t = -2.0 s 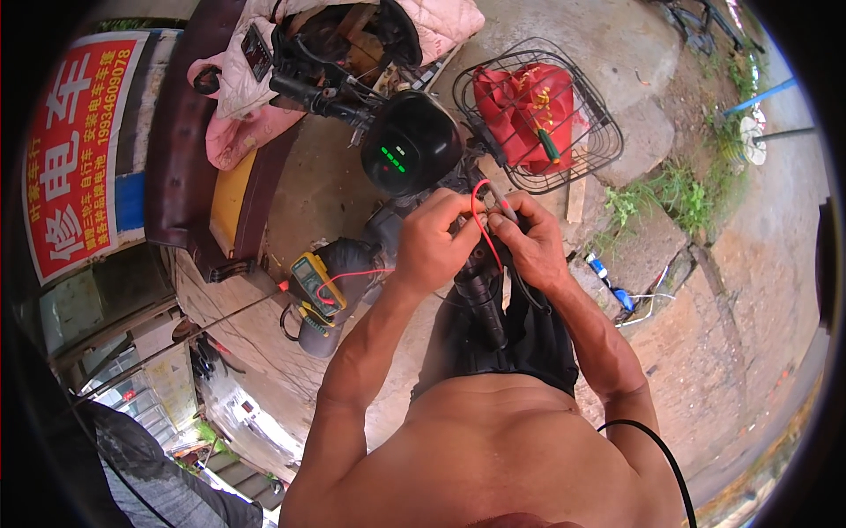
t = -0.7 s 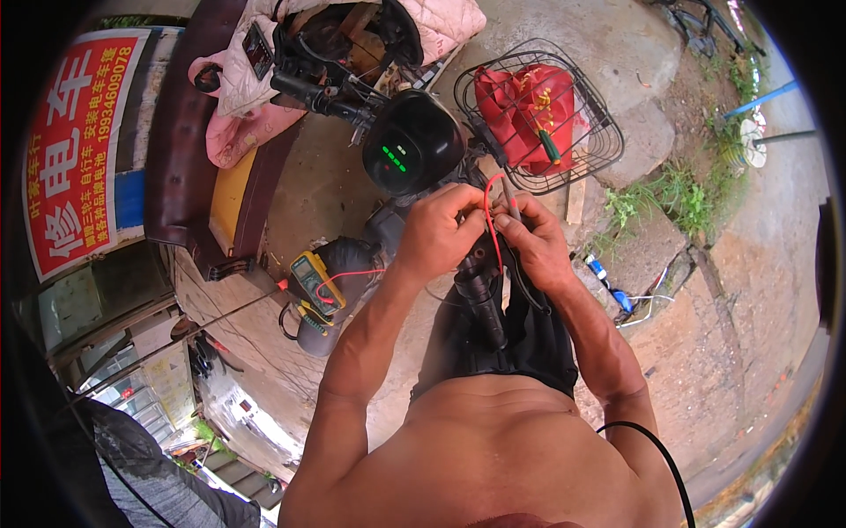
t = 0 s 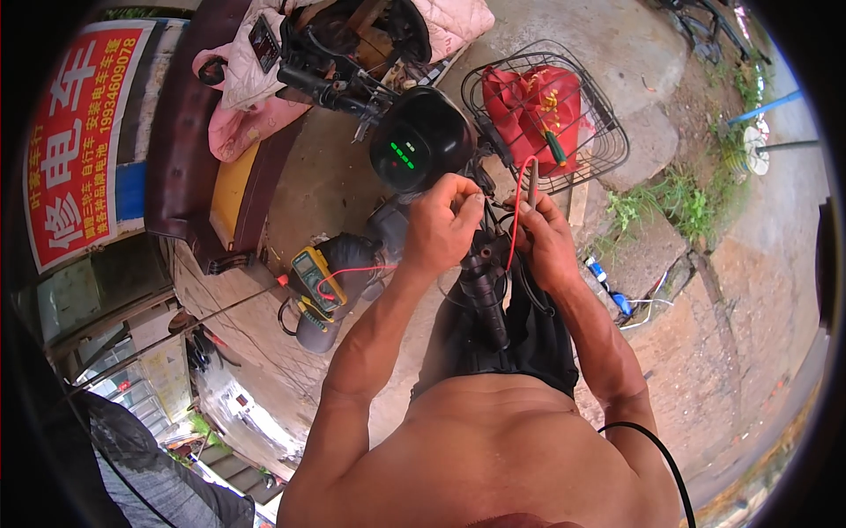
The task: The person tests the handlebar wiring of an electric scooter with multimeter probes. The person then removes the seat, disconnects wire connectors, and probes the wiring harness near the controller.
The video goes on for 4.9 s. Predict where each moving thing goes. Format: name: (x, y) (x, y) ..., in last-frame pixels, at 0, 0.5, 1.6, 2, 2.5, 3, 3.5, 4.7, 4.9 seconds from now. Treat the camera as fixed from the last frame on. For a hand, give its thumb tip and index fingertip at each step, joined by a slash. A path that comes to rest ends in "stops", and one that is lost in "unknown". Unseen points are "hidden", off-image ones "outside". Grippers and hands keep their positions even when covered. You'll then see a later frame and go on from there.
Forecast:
grey multimeter probe with red lead: (533, 187) (531, 191) (531, 185) (529, 190) (526, 199) (509, 208) (519, 212) (508, 216) (507, 213)
left hand: (478, 196)/(475, 197) (475, 203)/(471, 203) (490, 214)/(491, 206) (490, 216)/(488, 210) (487, 215)/(486, 209) stops
right hand: (519, 204)/(516, 204) (519, 208)/(512, 205) (521, 205)/(512, 204) (519, 207)/(510, 205) (507, 222)/(506, 205) (495, 225)/(498, 216) (502, 223)/(508, 205) (496, 223)/(497, 208) (495, 221)/(498, 211)

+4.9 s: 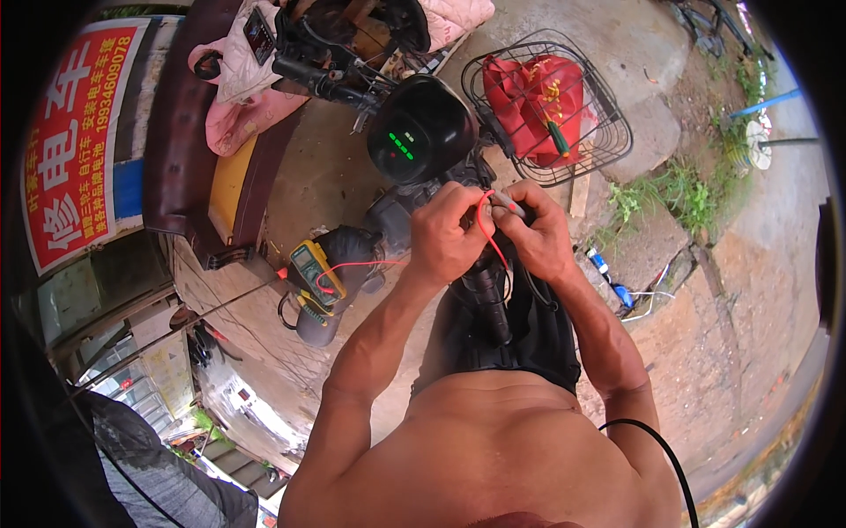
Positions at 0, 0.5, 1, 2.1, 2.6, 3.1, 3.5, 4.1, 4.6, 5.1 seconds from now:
grey multimeter probe with red lead: (510, 205) (513, 201) (503, 209) (504, 214) (500, 212) (496, 217) (509, 211) (517, 217) (509, 214) (500, 216)
left hand: (487, 207)/(483, 197) (488, 209)/(486, 209) (485, 208)/(481, 217) (482, 218)/(479, 212) (484, 213)/(481, 216) (480, 212)/(474, 211) (474, 206)/(472, 221) (492, 201)/(486, 212) (496, 212)/(485, 223) (485, 220)/(478, 214)
right hand: (498, 213)/(500, 203) (502, 216)/(497, 208) (501, 218)/(504, 213) stops

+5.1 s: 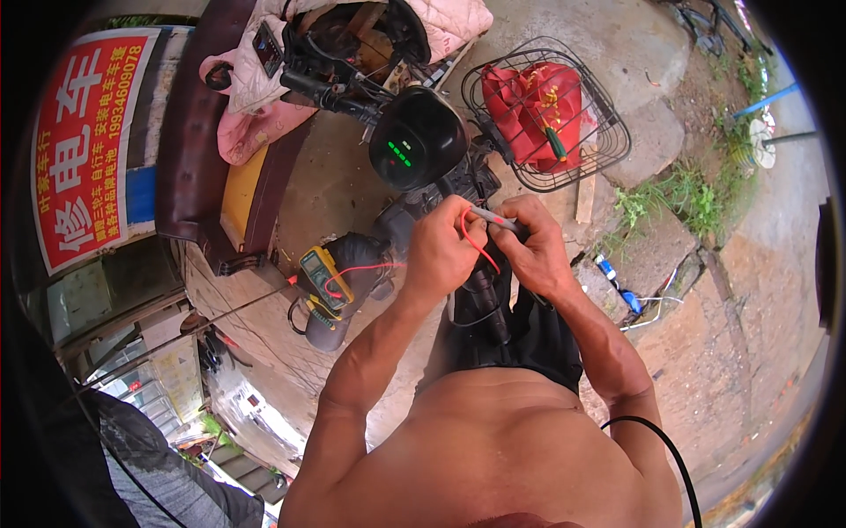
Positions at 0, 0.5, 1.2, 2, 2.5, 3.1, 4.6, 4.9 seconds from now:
grey multimeter probe with red lead: (496, 219) (503, 209) (502, 216) (508, 212) (511, 216) (514, 216) (523, 217) (528, 216)
left hand: (481, 223)/(474, 217) (486, 217)/(476, 217) (484, 213)/(476, 214) (485, 210)/(490, 192) (482, 209)/(484, 197) (485, 209)/(486, 201) (480, 203)/(481, 200) (480, 203)/(482, 197)

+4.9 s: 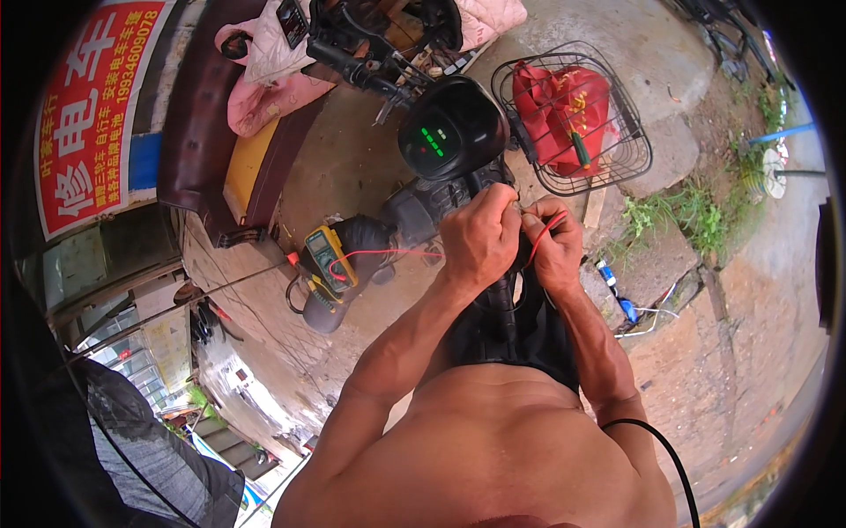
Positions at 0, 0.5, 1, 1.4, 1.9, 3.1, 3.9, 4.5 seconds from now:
grey multimeter probe with red lead: (553, 220) (541, 218) (531, 224) (523, 224) (518, 224) (518, 224) (528, 219) (534, 215)
grey multimeter probe with black lead: hidden (462, 311) (457, 302) (455, 295) hidden hidden hidden hidden
left hand: (507, 202)/(510, 196) (502, 214)/(497, 220) (497, 203)/(490, 226) (505, 212)/(497, 221) (497, 222)/(494, 215) (500, 220)/(499, 217) (503, 213)/(511, 197) (509, 215)/(510, 208)
right hand: (524, 216)/(528, 215) (520, 223)/(520, 220) (518, 231)/(517, 222) (515, 232)/(516, 223) (520, 233)/(522, 219) (519, 237)/(511, 214) (527, 232)/(513, 215) (522, 221)/(519, 216)

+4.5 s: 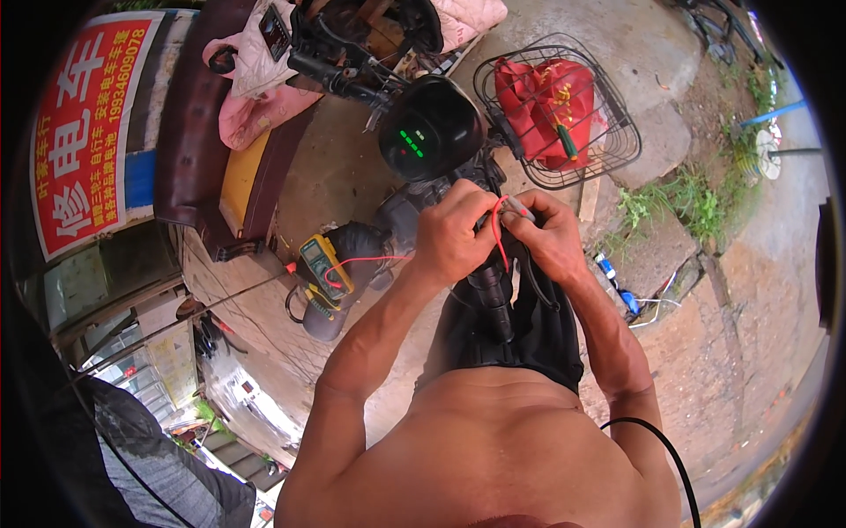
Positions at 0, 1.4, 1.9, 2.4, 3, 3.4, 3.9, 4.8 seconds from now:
grey multimeter probe with red lead: (521, 210) (550, 215) (554, 220) (564, 216) (574, 192) (553, 224) (562, 213) (552, 231)
thin handlebar wire bundle: hidden (515, 207) (516, 208) (516, 206) (524, 203) (523, 201) (524, 199) (534, 203)
left hand: (495, 212)/(495, 205) (504, 205)/(508, 199) (505, 205)/(503, 202) (502, 200)/(504, 198) (500, 203)/(506, 199) (500, 206)/(507, 198) (503, 209)/(509, 198) (521, 213)/(523, 206)
right hand: (508, 217)/(506, 212) (521, 211)/(519, 212) (522, 215)/(521, 218) (532, 207)/(528, 211) (550, 192)/(550, 191) (521, 217)/(520, 219) (529, 209)/(522, 213) (534, 220)/(530, 221)

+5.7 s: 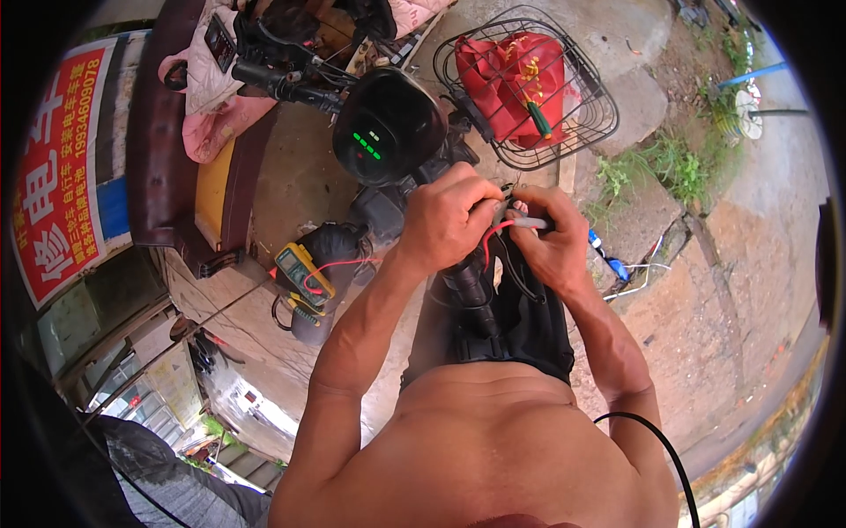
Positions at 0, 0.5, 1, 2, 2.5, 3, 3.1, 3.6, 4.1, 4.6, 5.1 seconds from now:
grey multimeter probe with red lead: (530, 223) (511, 214) (547, 185) (523, 175) (537, 219) (508, 204) (506, 200) (506, 186) (512, 190) (531, 174) (519, 193)
thin handlebar wire bundle: (509, 193) (505, 195) (507, 192) (500, 193) (505, 191) (500, 191) (499, 193) (494, 205) (497, 202) stops
right hand: (515, 216)/(519, 197) (510, 210)/(519, 200) (518, 200)/(516, 214) (509, 191)/(520, 194) (515, 201)/(525, 188) (504, 201)/(510, 184) (503, 202)/(507, 185) (496, 219)/(505, 214) (493, 205)/(504, 197) (513, 185)/(503, 197) (497, 210)/(502, 210)

